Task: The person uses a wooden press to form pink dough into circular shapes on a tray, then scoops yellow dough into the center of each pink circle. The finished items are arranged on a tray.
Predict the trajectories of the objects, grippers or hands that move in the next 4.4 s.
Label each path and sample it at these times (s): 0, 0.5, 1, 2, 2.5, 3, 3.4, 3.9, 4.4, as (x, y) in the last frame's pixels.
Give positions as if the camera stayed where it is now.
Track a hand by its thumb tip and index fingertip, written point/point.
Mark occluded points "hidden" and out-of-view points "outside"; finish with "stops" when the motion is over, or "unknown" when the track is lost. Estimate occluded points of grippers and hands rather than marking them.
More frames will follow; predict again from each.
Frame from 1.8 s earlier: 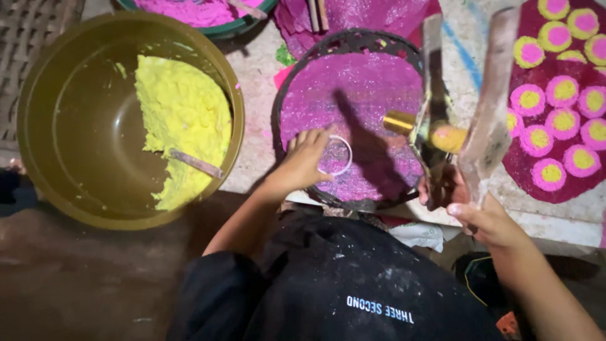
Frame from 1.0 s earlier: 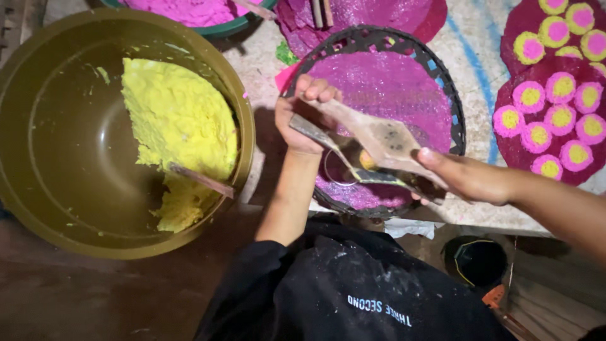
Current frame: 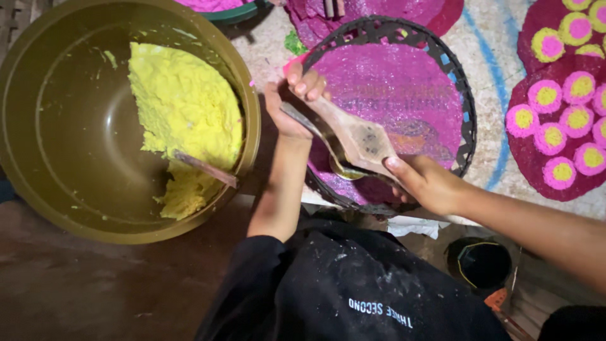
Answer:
wooden dough press with brass tube: (360, 142) (497, 145) (520, 172) (495, 160) (397, 140) (379, 131) (362, 123) (422, 115) (492, 148)
white plastic ring mold: (348, 163) (350, 163) (335, 118) (356, 147) (355, 151) (355, 151) (355, 151) (355, 151) (347, 120)
left hand: (270, 83)/(292, 85) (341, 186)/(344, 130) (335, 133)/(318, 81) (349, 172)/(356, 159) (300, 65)/(332, 74) (296, 77)/(311, 88) (276, 56)/(297, 71) (354, 102)/(354, 80) (346, 145)/(336, 83)
right hand: (388, 160)/(393, 187) (554, 193)/(484, 172) (555, 224)/(462, 205) (534, 210)/(448, 191) (430, 145)/(425, 186) (406, 141)/(420, 171) (391, 140)/(387, 144) (465, 139)/(458, 159) (525, 191)/(458, 186)

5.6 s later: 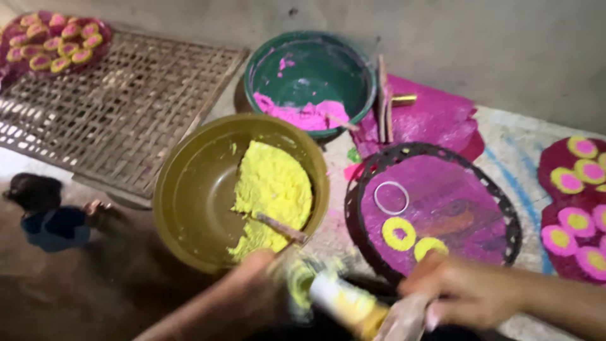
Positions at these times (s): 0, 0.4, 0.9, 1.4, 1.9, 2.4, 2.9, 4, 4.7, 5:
wooden dough press with brass tube: (346, 301) (232, 188) (169, 159) (174, 155) (199, 158) (304, 179) (333, 177) (326, 179) (297, 168) (275, 165)
wooden spatula stick: (281, 227) (258, 215) (230, 200) (257, 204) (288, 216) (330, 155) (386, 168) (401, 194) (370, 201) (368, 182)
left hand: (287, 291)/(297, 278) (236, 221)/(257, 216) (189, 171)/(176, 156) (192, 169)/(172, 150) (212, 166)/(205, 145) (323, 192)/(325, 177) (326, 175)/(336, 152) (337, 195)/(339, 175) (303, 174)/(294, 144) (283, 172)/(275, 133)
right hand: (437, 319)/(422, 317) (293, 132)/(285, 119) (246, 203)/(250, 204) (270, 211)/(258, 208) (311, 219)/(292, 212) (340, 169)/(332, 147) (392, 198)/(389, 182) (391, 212)/(374, 189) (367, 214)/(351, 191) (382, 200)/(369, 183)

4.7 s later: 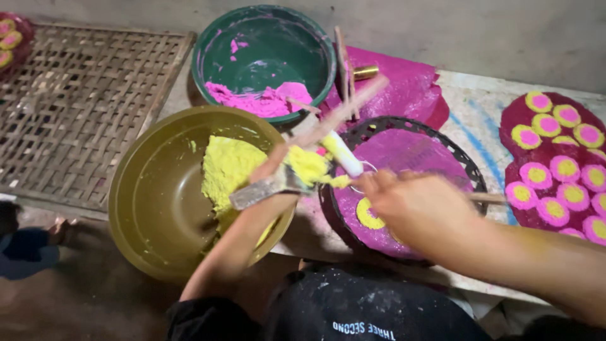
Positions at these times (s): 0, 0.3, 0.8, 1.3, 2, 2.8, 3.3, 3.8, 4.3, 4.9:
wooden dough press with brass tube: (301, 159) (278, 159) (211, 141) (224, 132) (207, 145) (206, 186) (353, 224) (404, 220) (477, 210) (475, 214)
white plastic ring mold: (363, 177) (363, 177) (363, 177) (363, 177) (363, 177) (363, 177) (363, 177) (363, 177) (363, 177) (366, 206)
wooden spatula stick: (393, 189) (389, 167) (323, 142) (308, 148) (312, 154) (268, 184) stops
round black woven tray with purple liner: (405, 189) (405, 189) (405, 189) (405, 189) (405, 189) (405, 189) (405, 189) (405, 189) (391, 187) (389, 187)
left hand: (308, 164)/(295, 133) (287, 165)/(274, 124) (236, 136)/(212, 113) (239, 142)/(213, 113) (235, 157)/(197, 120) (234, 222)/(215, 196) (355, 243)/(353, 221) (397, 251)/(401, 224) (333, 163)/(323, 146) (357, 229)/(347, 199)
right hand: (387, 201)/(366, 179) (403, 185)/(385, 167) (346, 160)/(333, 134) (323, 170)/(315, 147) (329, 167)/(315, 144) (291, 182)/(286, 139) (413, 248)/(395, 224) (465, 251)/(483, 187) (486, 280)/(447, 233) (477, 273)/(445, 229)

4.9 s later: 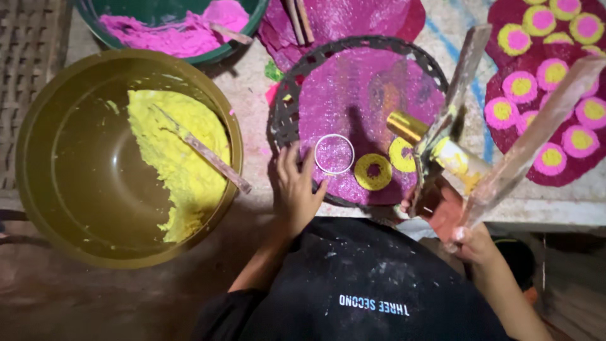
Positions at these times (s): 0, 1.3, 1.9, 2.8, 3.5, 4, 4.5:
wooden dough press with brass tube: (459, 161) (376, 139) (356, 146) (401, 157) (488, 172) (483, 169) (461, 173)
white plastic ring mold: (334, 154) (333, 155) (333, 155) (333, 155) (333, 155) (333, 155) (349, 156)
round black woven tray with purple liner: (362, 123) (362, 118) (362, 118) (362, 118) (375, 123) (369, 121) (364, 126)
left hand: (326, 181)/(310, 150) (291, 99)/(299, 78) (276, 101)/(288, 95) (330, 114)/(341, 95) (318, 113)/(288, 78) (322, 172)/(314, 146) (350, 183)/(354, 175)
right hand: (454, 234)/(423, 176) (422, 141)/(418, 169) (382, 148)/(397, 184) (448, 167)/(436, 197) (531, 217)/(447, 192) (522, 211)/(444, 187) (505, 215)/(434, 193)

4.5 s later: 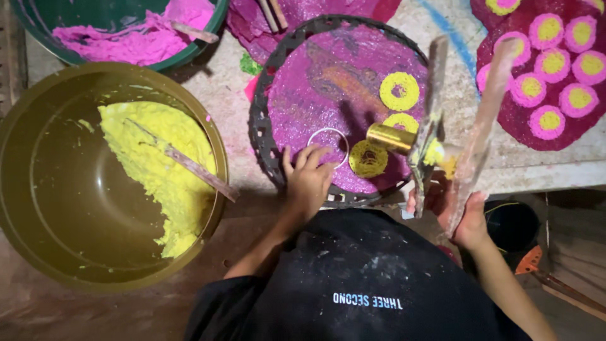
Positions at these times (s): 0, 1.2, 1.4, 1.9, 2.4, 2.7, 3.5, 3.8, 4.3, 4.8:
wooden dough press with brass tube: (445, 153) (344, 130) (327, 126) (370, 125) (457, 115) (459, 119) (404, 125) (340, 147) (325, 143) (312, 136)
white plastic ring mold: (328, 149) (321, 155) (321, 155) (321, 155) (324, 140) (293, 104) (313, 156) (302, 170) stops
left hand: (334, 173)/(338, 165) (262, 100)/(270, 99) (246, 87)/(257, 95) (283, 102)/(304, 86) (329, 163)/(307, 103) (273, 116)/(252, 84) (323, 174)/(322, 157) (234, 104)/(270, 98) (232, 114)/(255, 123) (217, 107)/(242, 116)
right hand: (491, 195)/(420, 175) (369, 132)/(393, 156) (354, 133)/(369, 143) (417, 129)/(421, 142) (505, 151)/(439, 150) (504, 154)/(436, 154) (448, 149)/(403, 165) (377, 141)/(383, 175) (351, 142)/(376, 164) (340, 142)/(349, 144)

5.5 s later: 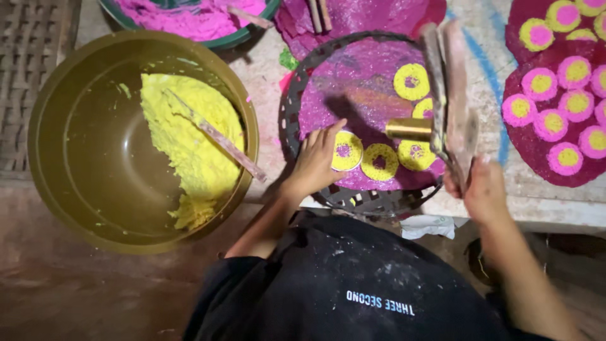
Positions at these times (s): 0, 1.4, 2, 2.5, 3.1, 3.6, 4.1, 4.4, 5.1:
wooden dough press with brass tube: (445, 128) (425, 322) (220, 336) (91, 190) outside outside (9, 186) (60, 186) (64, 177)
white plastic ring mold: (344, 151) (389, 113) (389, 113) (389, 113) (389, 113) (389, 113) (389, 113) (389, 113) hidden
wooden spatula stick: (218, 137) (218, 137) (218, 137) (218, 137) (186, 81) (204, 119) (167, 160) (101, 130) (84, 186)
left hand: (346, 176)/(341, 121) outside/(483, 320) (194, 302)/(204, 283) (100, 231)/(129, 215) (30, 205)/outside (24, 190)/outside (27, 180)/outside (84, 199)/(20, 157) (79, 182)/(28, 147)
right hand: (484, 157)/(449, 175) (491, 340)/(494, 279) outside/(276, 340) (116, 95)/(63, 113) (187, 90)/(190, 83) (191, 133)/(196, 128) (178, 169)/(174, 155) (117, 156)/(106, 140) (75, 194)/(72, 183)

